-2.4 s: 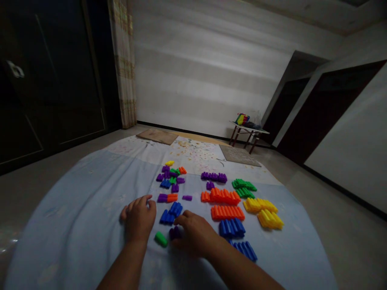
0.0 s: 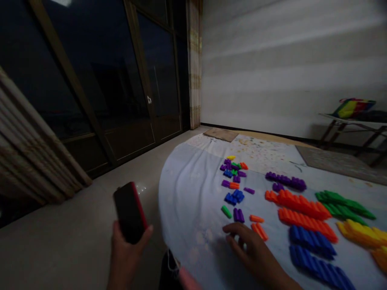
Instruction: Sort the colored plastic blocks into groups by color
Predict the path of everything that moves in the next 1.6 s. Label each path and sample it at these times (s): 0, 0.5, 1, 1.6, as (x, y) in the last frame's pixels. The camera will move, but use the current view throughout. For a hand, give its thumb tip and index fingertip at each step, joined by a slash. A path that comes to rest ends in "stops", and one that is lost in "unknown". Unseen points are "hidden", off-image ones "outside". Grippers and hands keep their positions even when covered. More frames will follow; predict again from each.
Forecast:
black smartphone in red case: hidden (266, 197) (280, 199) (279, 200)
right hand: (229, 238)/(223, 233) (287, 214)/(280, 197) (301, 216)/(297, 198) (300, 216)/(295, 200)

